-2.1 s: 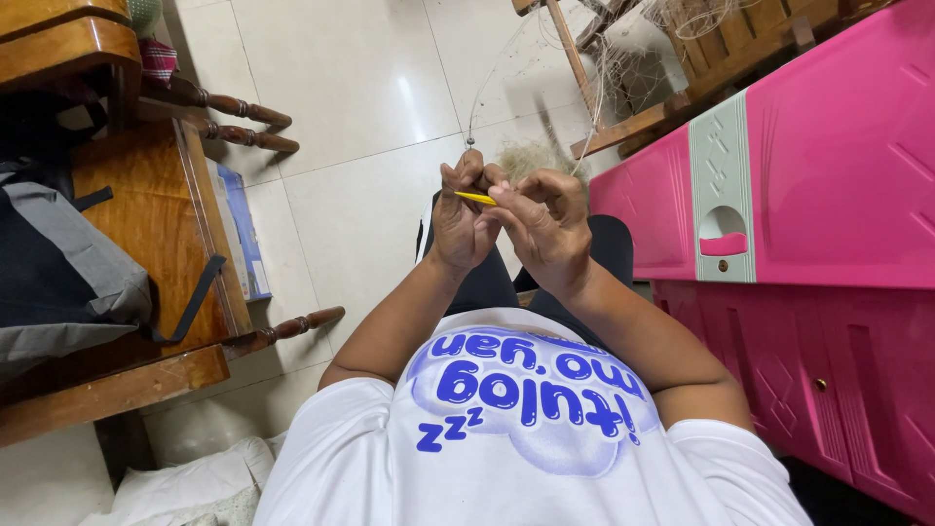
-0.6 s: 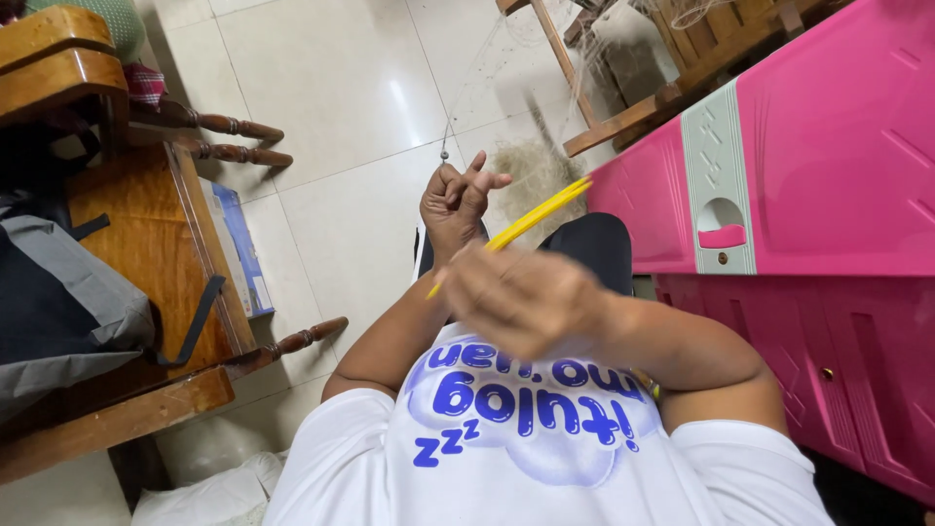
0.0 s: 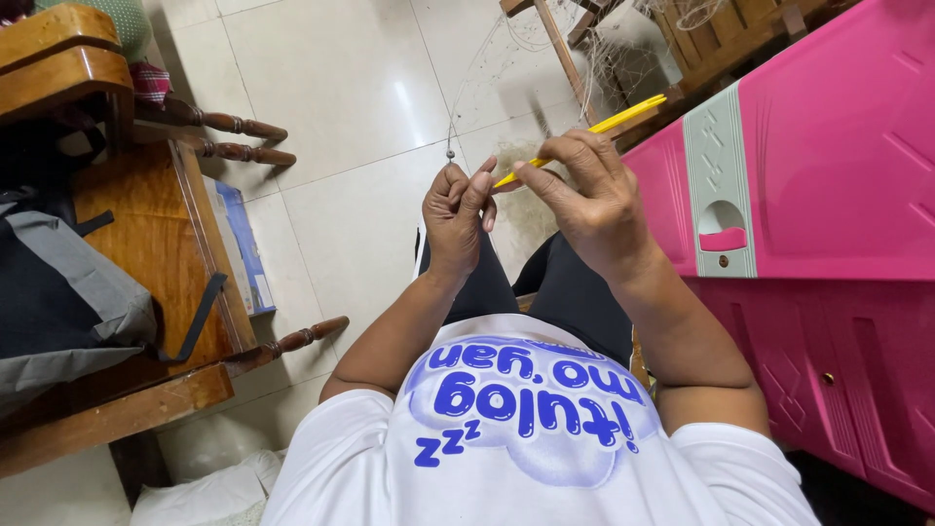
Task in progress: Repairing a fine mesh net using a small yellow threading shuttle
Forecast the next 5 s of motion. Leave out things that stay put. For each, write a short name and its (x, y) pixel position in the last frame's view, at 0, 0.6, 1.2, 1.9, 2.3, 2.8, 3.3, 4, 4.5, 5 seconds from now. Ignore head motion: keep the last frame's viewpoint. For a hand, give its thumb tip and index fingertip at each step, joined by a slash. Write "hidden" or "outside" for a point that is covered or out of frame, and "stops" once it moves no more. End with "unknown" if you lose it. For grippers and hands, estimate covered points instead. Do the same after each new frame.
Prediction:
yellow netting shuttle: (576, 142) (477, 265) (493, 245) (542, 207) (540, 197) (536, 190) (543, 163) (549, 141) (477, 189) (408, 269)
fine mesh fishing net: (457, 115) (466, 115) (470, 116) (481, 125) (485, 127) (479, 124) (470, 118) (452, 113) (464, 130) (457, 120)
left hand: (479, 175)/(456, 202) (494, 183)/(463, 201) (474, 175)/(473, 183) (470, 177)/(487, 190) (475, 174)/(494, 178) (469, 173)/(482, 165) (456, 174)/(464, 173) (418, 187)/(447, 155) (414, 199)/(459, 191) (423, 184)/(439, 189)
right hand: (532, 161)/(520, 168) (447, 309)/(438, 312) (498, 252)/(493, 243) (508, 193)/(507, 177) (503, 176)/(502, 173) (504, 165)/(503, 163) (553, 167)/(534, 149) (500, 153)/(502, 142) (448, 211)/(456, 215) (383, 300)/(384, 291)

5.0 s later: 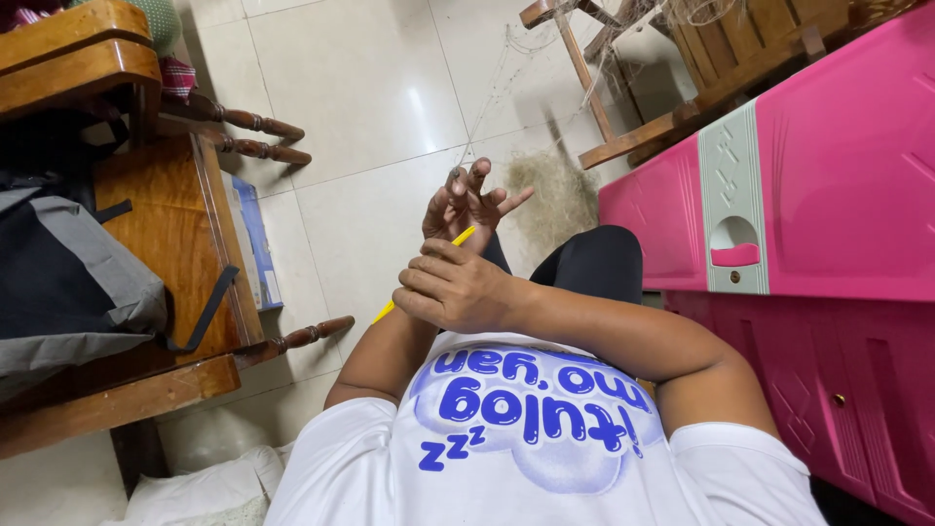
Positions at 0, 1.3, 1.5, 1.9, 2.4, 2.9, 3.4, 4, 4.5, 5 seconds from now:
yellow netting shuttle: (425, 272) (539, 156) (517, 191) (457, 267) (466, 280) (475, 283) (496, 273) (491, 294) (513, 240) (503, 223)
fine mesh fishing net: (478, 129) (482, 143) (488, 150) (488, 133) (469, 123) (482, 134) (489, 130) (495, 137) (486, 138) (490, 147)
left hand: (441, 189)/(456, 195) (485, 179)/(460, 189) (493, 188)/(463, 194) (486, 186)/(460, 191) (474, 190)/(455, 191) (461, 203)/(452, 196) (459, 221)/(454, 195) (472, 219)/(452, 199) (481, 219)/(462, 204) (477, 206)/(470, 205)
right hand: (399, 300)/(400, 293) (528, 132)/(521, 160) (495, 187)/(501, 199) (435, 309)/(430, 306) (448, 323)/(437, 312) (476, 301)/(448, 300) (484, 291)/(465, 290) (470, 326)/(455, 323) (512, 232)/(511, 219) (499, 213)/(500, 200)

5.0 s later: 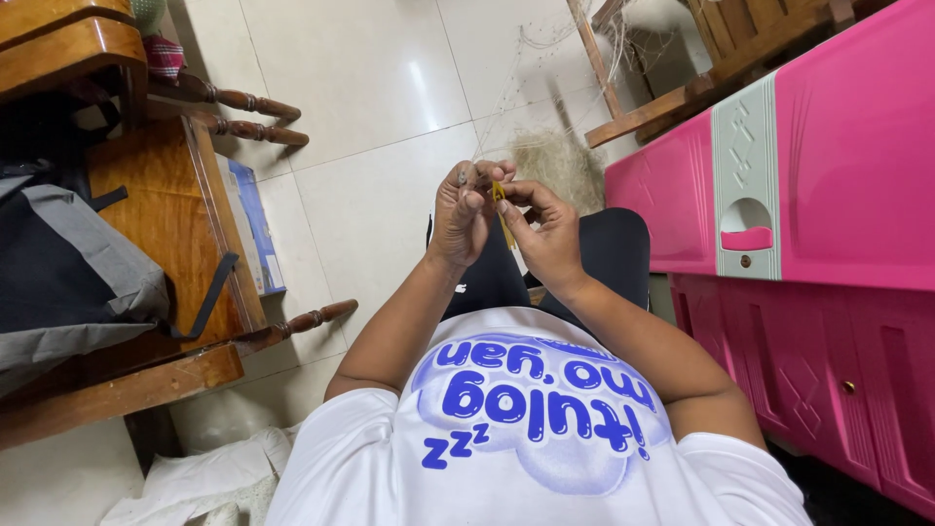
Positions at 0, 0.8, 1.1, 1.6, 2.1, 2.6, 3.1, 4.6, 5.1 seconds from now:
yellow netting shuttle: (503, 212) (500, 194) (500, 194) (501, 196) (491, 216) (495, 262) (527, 316) (490, 232) (551, 194)
fine mesh fishing net: (489, 131) (489, 136) (490, 136) (495, 133) (509, 137) (521, 156) (503, 138) (478, 80) (492, 102)
left hand: (476, 195)/(468, 193) (473, 185)/(478, 193) (488, 207)/(474, 198) (468, 176)/(483, 201) (477, 196)/(483, 205) (484, 233)/(478, 221) (459, 211)/(447, 203) (438, 155)/(414, 173) (459, 144)/(450, 169)
right hand: (499, 202)/(499, 188) (504, 195)/(506, 188) (502, 199)/(507, 192) (506, 197)/(511, 188) (494, 215)/(489, 213) (496, 290)/(484, 291) (527, 370)/(521, 366) (499, 244)/(484, 232) (505, 196)/(488, 192)

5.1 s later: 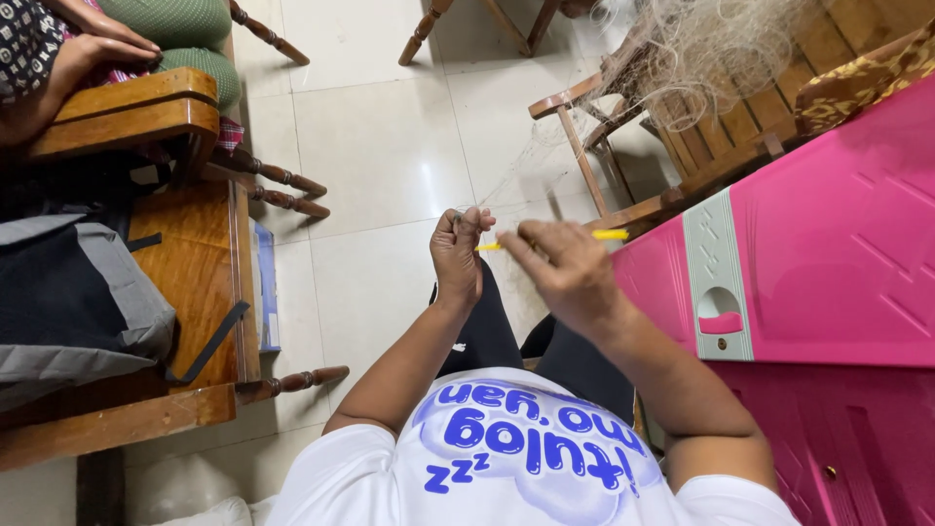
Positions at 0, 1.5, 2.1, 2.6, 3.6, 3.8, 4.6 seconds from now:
yellow netting shuttle: (552, 241) (558, 218) (498, 275) (539, 311) (544, 319) (550, 323) (584, 334)
fine mesh fishing net: (505, 180) (520, 188) (524, 189) (516, 181) (536, 205) (552, 203) (565, 204)
left hand: (476, 209)/(467, 229) (501, 219)/(485, 227) (517, 240)/(484, 243) (499, 218)/(467, 236) (521, 247)/(486, 254) (539, 247)/(515, 255) (559, 262)/(521, 256)
right hand: (516, 240)/(502, 236) (521, 223)/(517, 230) (470, 308)/(466, 312) (546, 317)/(531, 316) (516, 312)/(503, 293) (525, 306)/(509, 293) (562, 306)/(547, 302)

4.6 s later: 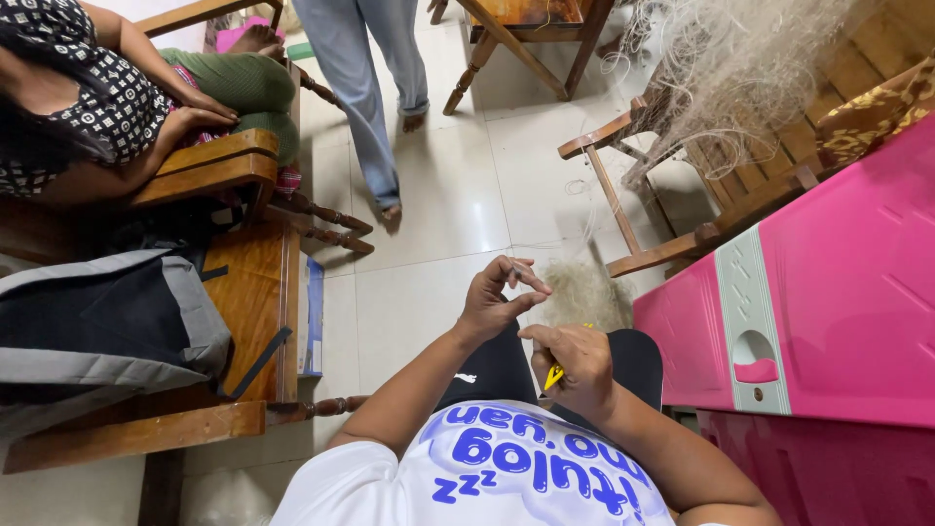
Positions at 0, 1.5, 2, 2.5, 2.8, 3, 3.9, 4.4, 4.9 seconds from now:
yellow netting shuttle: (560, 370) (572, 349) (522, 348) (491, 350) (504, 348) (535, 347) (595, 279) (571, 289) (519, 315)
fine mesh fishing net: (554, 243) (559, 220) (517, 204) (520, 215) (519, 214) (530, 226) (544, 235) (547, 244) (536, 239)
left hand: (548, 299)/(511, 292) (522, 257)/(503, 257) (509, 260)/(476, 251) (524, 259)/(486, 257) (515, 269)/(477, 261) (526, 282)/(489, 268) (533, 289)/(512, 277) (532, 298)/(515, 283) (524, 288)/(502, 274)
right hand: (539, 341)/(523, 336) (545, 332)/(533, 320) (488, 341)/(475, 312) (457, 346)/(452, 308) (470, 340)/(460, 305) (498, 340)/(488, 306) (563, 277)/(563, 257) (540, 290)/(539, 282) (510, 331)/(497, 340)

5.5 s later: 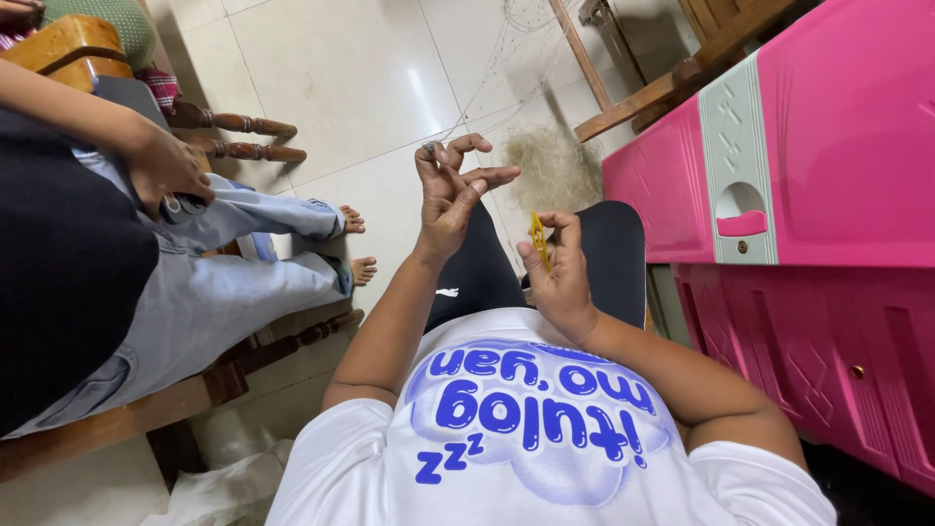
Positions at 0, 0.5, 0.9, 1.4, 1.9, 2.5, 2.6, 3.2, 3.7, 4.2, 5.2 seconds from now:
yellow netting shuttle: (539, 238) (500, 275) (500, 289) (464, 291) (462, 302) (548, 185) (560, 147) (560, 136) (514, 187) (563, 215) (517, 275)
fine mesh fishing net: (476, 107) (456, 95) (461, 99) (452, 110) (463, 114) (472, 121) (471, 121) (483, 122) (494, 121) (491, 126) (488, 134)
left hand: (480, 178)/(448, 164) (469, 180)/(432, 161) (468, 184)/(433, 163) (472, 189)/(429, 163) (474, 190)/(430, 173) (476, 176)/(449, 173) (479, 175)/(453, 174) (484, 181)/(469, 176) (491, 180)/(470, 177) (476, 172)/(453, 179) (476, 193)/(452, 196)
right hand: (529, 245)/(541, 223) (497, 272)/(476, 252) (475, 283)/(453, 268) (433, 302)/(415, 279) (430, 311)/(413, 289) (482, 212)/(472, 169) (493, 170)/(494, 144) (501, 156)/(513, 140) (480, 194)/(480, 195) (540, 207)/(548, 170) (479, 265)/(463, 255)

